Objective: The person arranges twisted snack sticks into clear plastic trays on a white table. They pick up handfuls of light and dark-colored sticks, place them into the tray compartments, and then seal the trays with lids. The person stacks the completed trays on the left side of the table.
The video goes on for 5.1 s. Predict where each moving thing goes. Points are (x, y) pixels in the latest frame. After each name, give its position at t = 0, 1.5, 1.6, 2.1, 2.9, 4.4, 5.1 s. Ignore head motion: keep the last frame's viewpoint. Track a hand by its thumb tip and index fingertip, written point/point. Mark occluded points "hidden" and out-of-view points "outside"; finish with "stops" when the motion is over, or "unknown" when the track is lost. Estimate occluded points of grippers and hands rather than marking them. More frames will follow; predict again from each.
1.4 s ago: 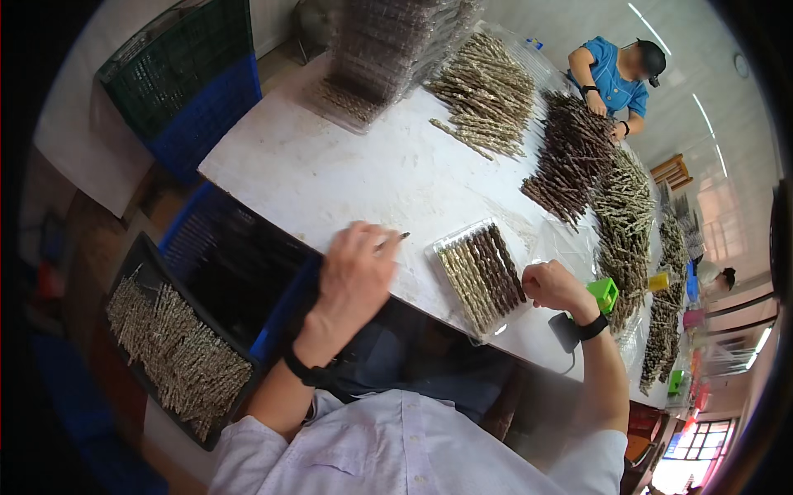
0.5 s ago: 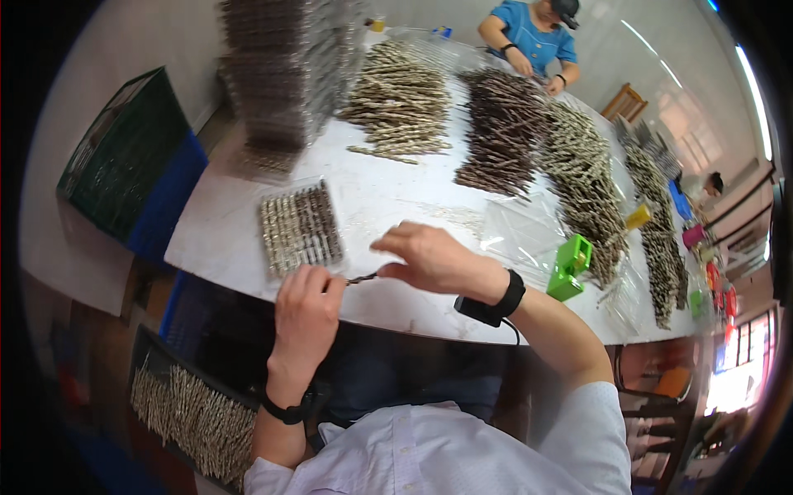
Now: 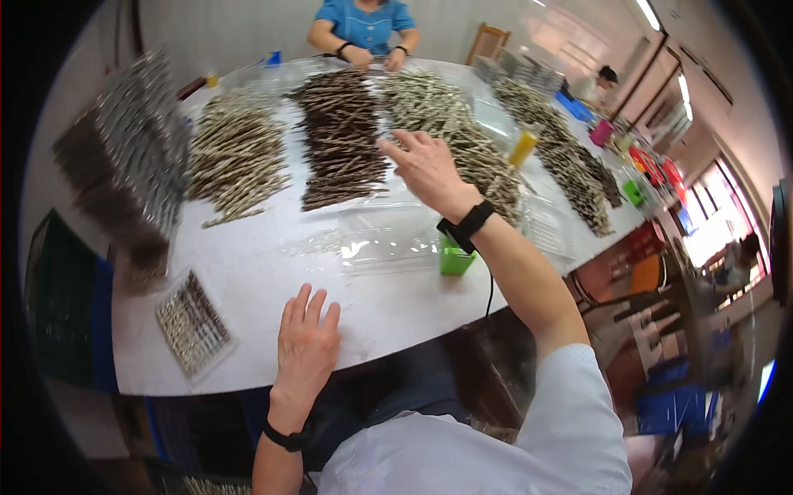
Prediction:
clear grooved plastic tray: (390, 238) (326, 273) (330, 274) (281, 310) stops
empty clear plastic tray: hidden (325, 274) (335, 265) (389, 120) (393, 173) stops
bunch of light twisted sticks: hidden hidden hidden hidden hidden (256, 188) (290, 194)
left hand: (333, 334)/(333, 308) (299, 337)/(315, 342) (290, 335)/(305, 343) (286, 354)/(291, 357) (313, 348)/(311, 343) (315, 346)/(312, 349) (320, 349)/(311, 348)
right hand: (400, 161)/(388, 145) (371, 322)/(366, 322) (373, 314)/(367, 314) (413, 162)/(411, 158) (258, 206)/(267, 207) (259, 193)/(259, 186) (281, 204)/(281, 199)

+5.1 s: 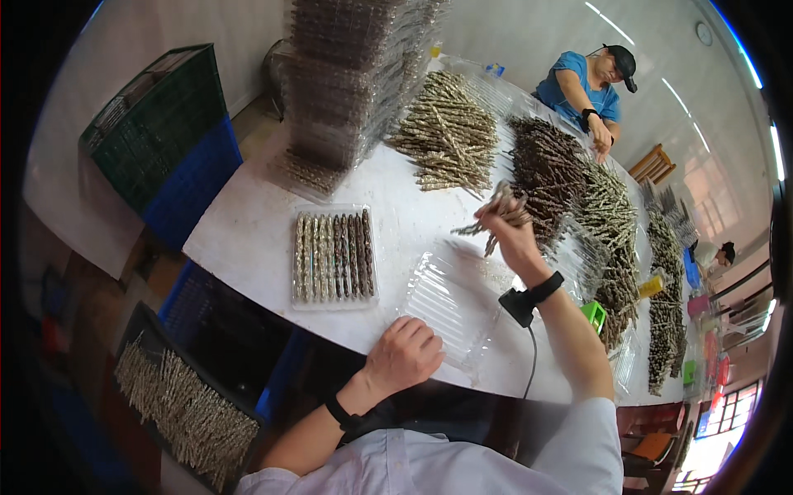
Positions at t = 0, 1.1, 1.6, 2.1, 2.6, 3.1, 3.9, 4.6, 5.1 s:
bunch of light twisted sticks: (498, 214) (479, 308) (479, 318) (449, 325) (484, 308) (462, 315) (452, 320) (471, 301) (470, 306)
left hand: (438, 352)/(433, 347) (470, 349)/(465, 339) (438, 353)/(440, 346) (439, 354)/(440, 350) (436, 347)/(437, 340) stops
right hand: (485, 216)/(487, 212) (465, 307)/(460, 298) (468, 332)/(475, 327) (448, 340)/(456, 331) (469, 323)/(471, 319) (456, 331)/(464, 321) (448, 332)/(454, 324) (450, 316)/(460, 309) (457, 317)/(472, 315)

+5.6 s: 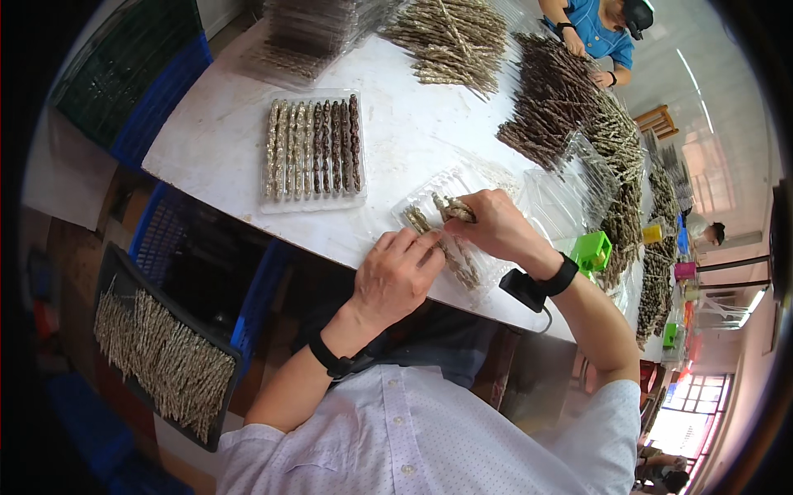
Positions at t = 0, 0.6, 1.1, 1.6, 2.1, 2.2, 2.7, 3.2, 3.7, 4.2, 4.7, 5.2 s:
bunch of light twisted sticks: (457, 214) (495, 204) (480, 208) (451, 210) (448, 218) (438, 222) (472, 230) (467, 229) (466, 224) (497, 223) (475, 231) (477, 231)
right hand: (446, 227)/(460, 220) (466, 222)/(479, 223) (461, 219)/(468, 213) (436, 226)/(447, 218) (436, 229)/(443, 225) (434, 231)/(438, 227) (455, 236)/(472, 241) (454, 243)/(465, 240) (452, 230)/(463, 233) (476, 230)/(489, 224) (458, 245)/(475, 236) (464, 239)/(475, 238)

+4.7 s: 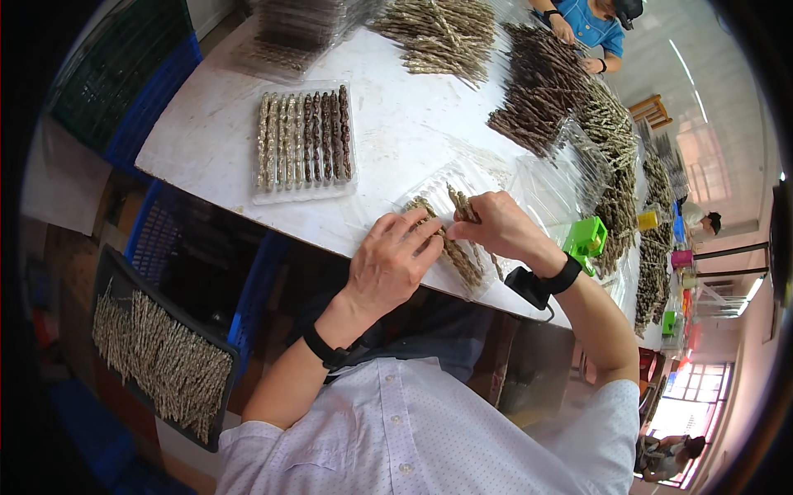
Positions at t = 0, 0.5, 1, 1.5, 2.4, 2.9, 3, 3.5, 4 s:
bunch of light twisted sticks: (467, 217) (469, 217) (486, 209) (451, 240) stops
bunch of dark twisted sticks: hidden hidden hidden hidden (508, 132) (508, 131) (513, 132) (562, 110) (506, 115)
left hand: (428, 249)/(435, 239) (428, 251)/(434, 241) (427, 251)/(432, 241) (427, 251)/(433, 241) (449, 301)/(459, 251) stops
right hand: (451, 232)/(469, 223) (457, 227)/(469, 225) (456, 201)/(481, 210) (456, 224)/(475, 222) (518, 141)/(514, 126) (514, 135)/(513, 127) (516, 136)/(517, 131) (558, 87)/(561, 92) (483, 106)/(497, 101)

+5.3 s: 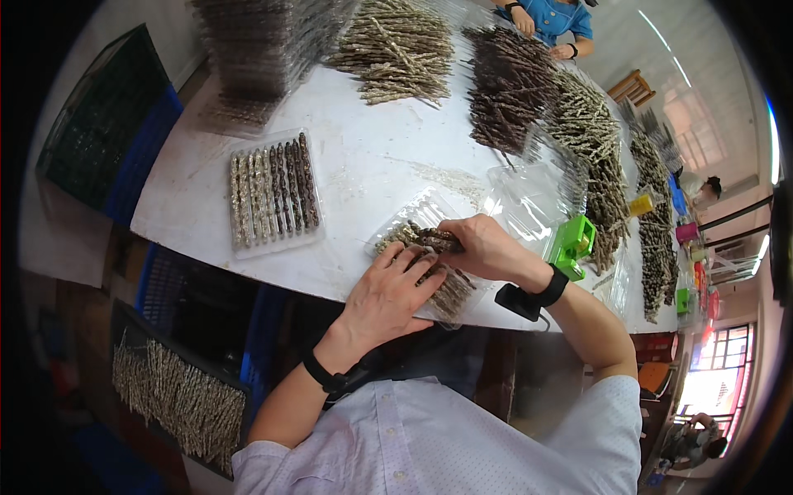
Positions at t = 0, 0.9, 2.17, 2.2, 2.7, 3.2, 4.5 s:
bunch of dark twisted sticks: (440, 241) (439, 242) (484, 213) (484, 213) (452, 227) (454, 228) (469, 224)
right hand: (446, 257)/(445, 240) (448, 258)/(446, 239) (471, 228)/(468, 221) (472, 229)/(470, 221) (451, 241)/(457, 231) (448, 239)/(457, 232) (459, 238)/(471, 228)

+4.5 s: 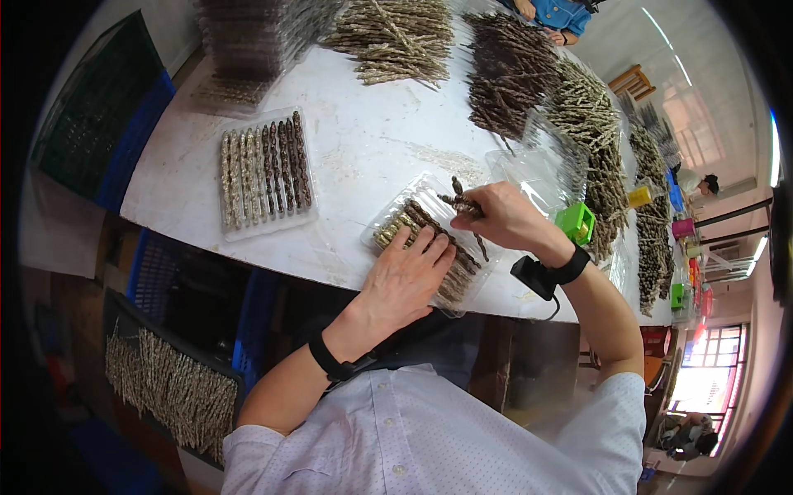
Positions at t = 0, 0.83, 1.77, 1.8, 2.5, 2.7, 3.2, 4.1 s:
bunch of dark twisted sticks: (466, 208) (486, 190) (464, 203) (466, 199) (469, 204) (465, 212) (483, 202) (449, 228)
right hand: (456, 222)/(468, 211) (464, 198)/(494, 201) (455, 213)/(470, 209) (456, 210)/(472, 207) (459, 213)/(480, 214) (458, 215)/(476, 213) (463, 185)/(482, 193) (461, 215)/(466, 209)

